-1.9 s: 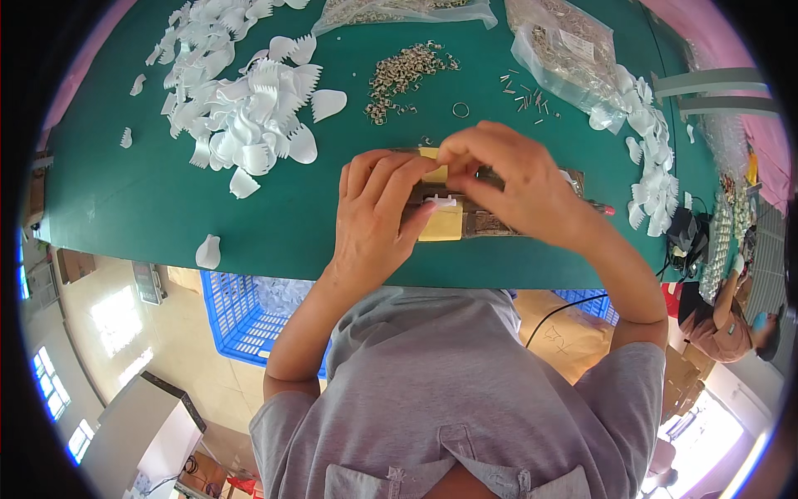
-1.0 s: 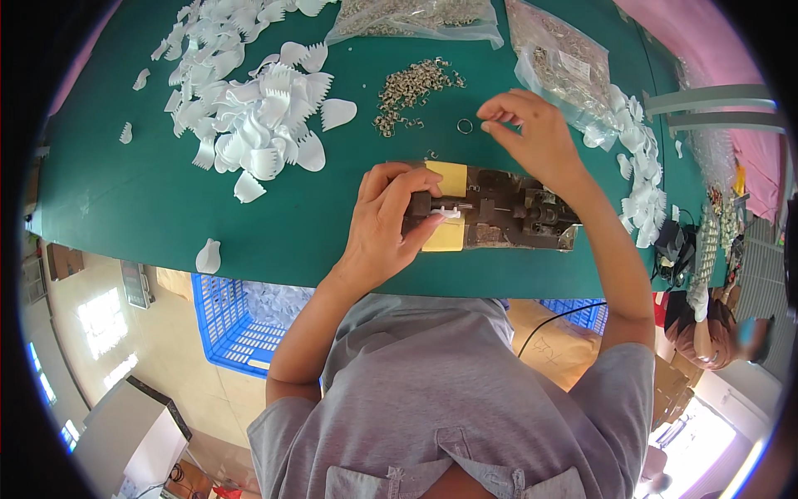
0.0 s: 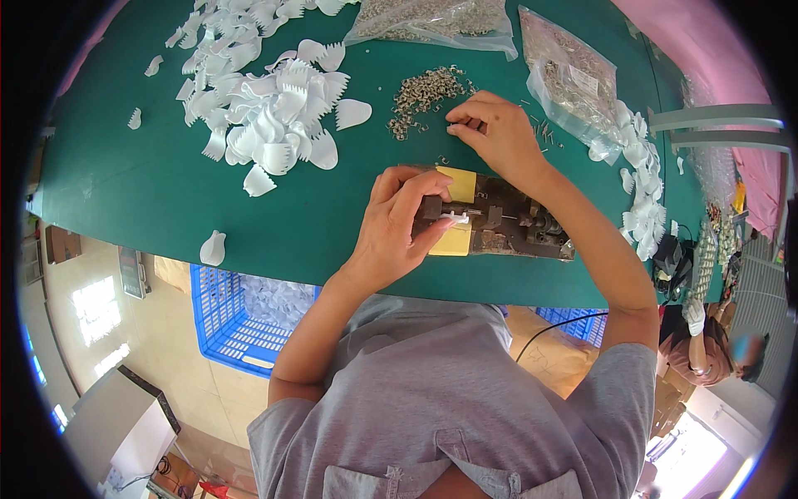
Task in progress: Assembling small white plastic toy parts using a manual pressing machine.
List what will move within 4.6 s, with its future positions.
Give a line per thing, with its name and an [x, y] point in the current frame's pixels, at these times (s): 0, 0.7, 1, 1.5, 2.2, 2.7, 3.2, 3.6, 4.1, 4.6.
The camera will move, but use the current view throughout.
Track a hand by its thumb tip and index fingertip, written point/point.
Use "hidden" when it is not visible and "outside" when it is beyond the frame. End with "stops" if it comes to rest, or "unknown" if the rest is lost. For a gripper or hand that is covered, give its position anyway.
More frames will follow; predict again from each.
white plastic claw clip half: [456, 218] [454, 218] [452, 218] [459, 217] [440, 218] [452, 217] stops
white plastic claw clip half: [600, 150] [600, 150] [600, 150] [600, 150] [595, 153] [542, 146] [467, 166] [450, 200] stops
small metal spring: [449, 126] [458, 210] [456, 210] hidden hidden hidden hidden hidden hidden hidden
left hand: [443, 222]/[445, 180] [440, 223]/[440, 174] [445, 221]/[444, 176] [448, 224]/[446, 174] [428, 222]/[429, 175] [439, 222]/[441, 176] [444, 219]/[442, 156] [443, 220]/[447, 158] stops
right hand: [453, 128]/[452, 122] [469, 212]/[470, 206] [468, 213]/[471, 210] [488, 204]/[487, 196] [590, 162]/[595, 154] [557, 163]/[546, 153] [476, 179]/[471, 166] [466, 209]/[463, 206] [464, 225]/[467, 215] [475, 222]/[477, 216]

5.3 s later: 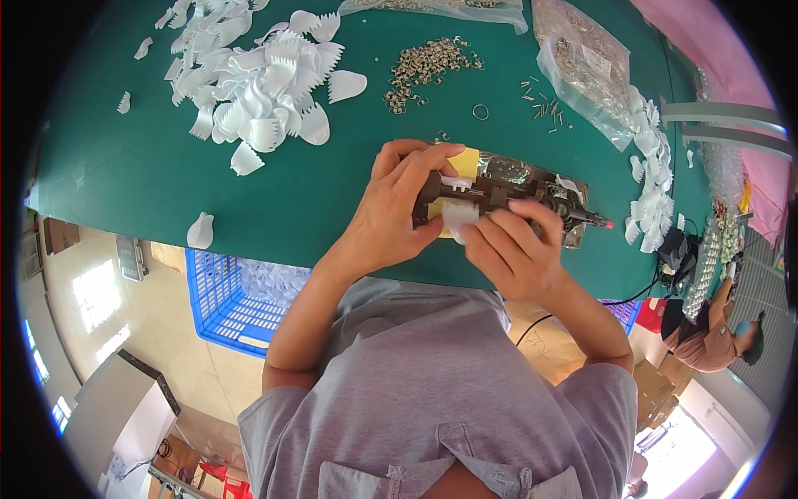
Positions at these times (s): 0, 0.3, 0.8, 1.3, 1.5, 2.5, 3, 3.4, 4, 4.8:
white plastic claw clip half: [459, 217] [471, 226] [453, 200] [450, 198] [450, 197] [454, 198] [452, 198] [452, 196] [448, 199] [455, 199]
small metal spring: hidden hidden hidden [486, 227] [484, 228] [455, 190] stops
left hand: [435, 215]/[459, 148] [429, 211]/[455, 143] [434, 209]/[454, 161] [439, 203]/[451, 177] [439, 204]/[453, 178] [448, 203]/[451, 179] [449, 201]/[451, 179] [454, 200]/[452, 179] [452, 202]/[449, 180] [461, 202]/[448, 179]
right hand: [478, 239]/[472, 228] [498, 244]/[495, 236] [472, 208]/[472, 195] [492, 234]/[495, 221] [490, 235]/[493, 226] [466, 193]/[469, 191] [457, 189]/[462, 185] [587, 180]/[587, 172] [494, 222]/[495, 211] [466, 193]/[473, 193]

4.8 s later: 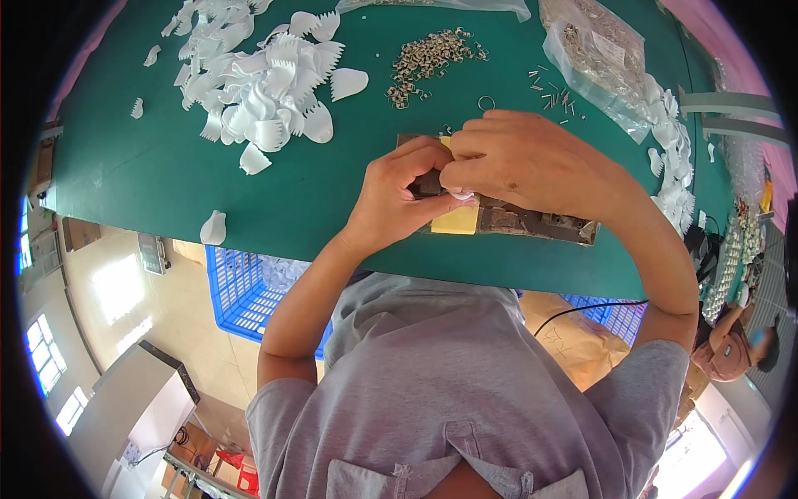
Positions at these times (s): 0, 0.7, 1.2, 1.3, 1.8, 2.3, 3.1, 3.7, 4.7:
red-handled press lever: [621, 219] [622, 219] [636, 226] [651, 233] [650, 229] [657, 238] [655, 236] [656, 237] [648, 230]
right hand: [471, 188]/[477, 188] [633, 209]/[625, 204] [649, 201]/[635, 214] [673, 203]/[661, 227] [692, 213]/[675, 235] [696, 229]/[676, 252] [697, 218]/[679, 245] [697, 217]/[679, 244] [685, 208]/[672, 231]

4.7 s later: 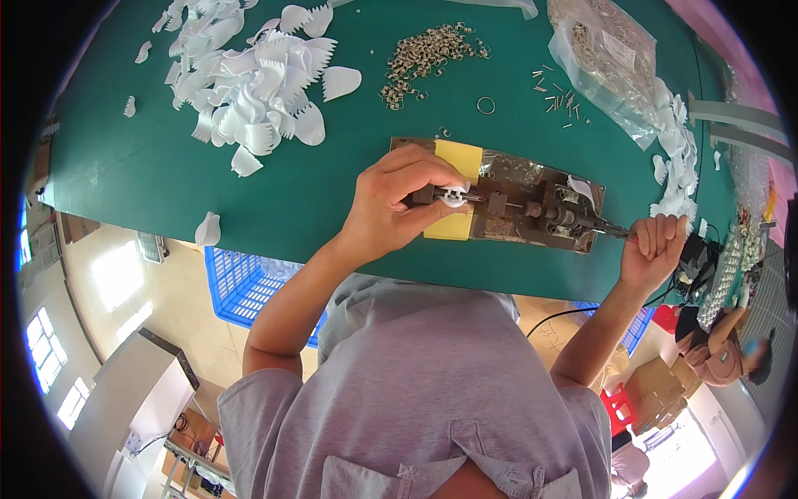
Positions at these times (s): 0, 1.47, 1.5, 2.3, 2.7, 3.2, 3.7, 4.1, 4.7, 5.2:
white plastic claw clip half: [454, 202] [451, 201] [450, 200] [450, 203] [451, 203] [451, 204] [453, 205] [451, 204] [453, 241] [456, 206]
white plastic claw clip half: [456, 190] [453, 189] [452, 188] [454, 189] [453, 191] [455, 193] [457, 188] [458, 183] [452, 162] [442, 156]
red-handled press lever: [647, 238] [654, 254] [653, 252] [649, 250] [647, 249] [639, 247] [631, 245] [621, 234] stops
left hand: [456, 204]/[456, 187] [459, 208]/[451, 188] [459, 207]/[451, 188] [466, 214]/[453, 186] [459, 213]/[453, 190] [461, 211]/[457, 187] [457, 209]/[453, 184] [451, 208]/[445, 197] [434, 241]/[443, 235] [433, 206]/[447, 199]
right hand: [686, 221]/[671, 243] [695, 233]/[672, 265] [696, 232]/[672, 264] unknown

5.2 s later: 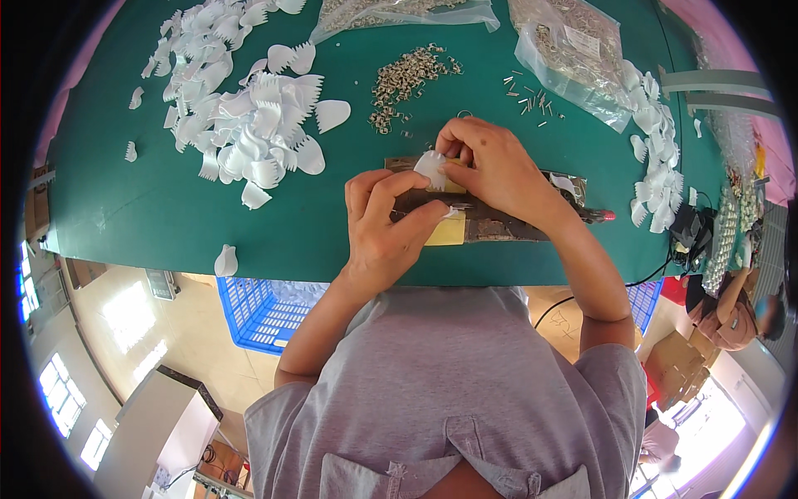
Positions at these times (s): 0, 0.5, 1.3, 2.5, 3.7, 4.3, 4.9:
white plastic claw clip half: [431, 168] [427, 159] [447, 188] [449, 195] [447, 195] [448, 200] [453, 198]
thin metal pin: hidden hidden hidden hidden [488, 139] [488, 139] [461, 192]
left hand: [430, 215]/[441, 207] [434, 218]/[440, 206] [431, 219]/[446, 212] [430, 214]/[439, 204] [438, 214]/[438, 176] [437, 217]/[443, 193] [442, 217]/[448, 193]
right hand: [448, 164]/[447, 145] [438, 171]/[433, 154] [460, 198]/[448, 180] [515, 181]/[514, 171] [494, 190]/[496, 175] [509, 130]/[509, 123] [477, 201]/[474, 187]

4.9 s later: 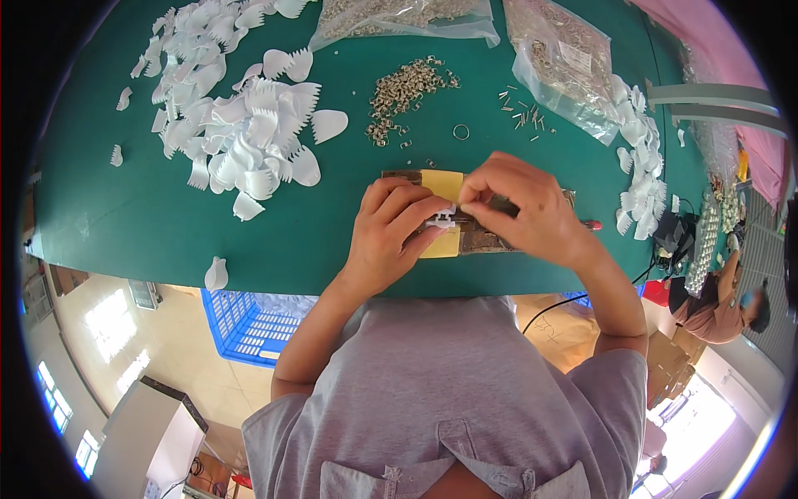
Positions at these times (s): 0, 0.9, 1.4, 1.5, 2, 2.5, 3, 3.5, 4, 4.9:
red-handled press lever: [594, 225] [594, 225] [594, 225] [594, 225] [594, 225] [594, 225] [594, 225] [594, 225] [590, 225] [624, 240]
small metal spring: hidden [405, 146] [450, 149] [459, 174] [443, 216] [441, 217] [440, 215] [443, 217] [438, 218] [432, 216]
left hand: [435, 230]/[443, 206] [439, 229]/[447, 205] [440, 230]/[446, 207] [440, 228]/[447, 207] [439, 229]/[436, 198] [436, 229]/[438, 197] [438, 227]/[434, 191] [440, 224]/[439, 206] [445, 228]/[433, 210] [442, 224]/[433, 209]
right hand: [471, 215]/[470, 202] [418, 147]/[414, 141] [457, 156]/[456, 147] [469, 178]/[462, 165] [453, 219]/[452, 214] [450, 222]/[451, 218] [447, 218]/[451, 205] [460, 205]/[466, 191] [604, 210]/[600, 204] [644, 225]/[633, 249]

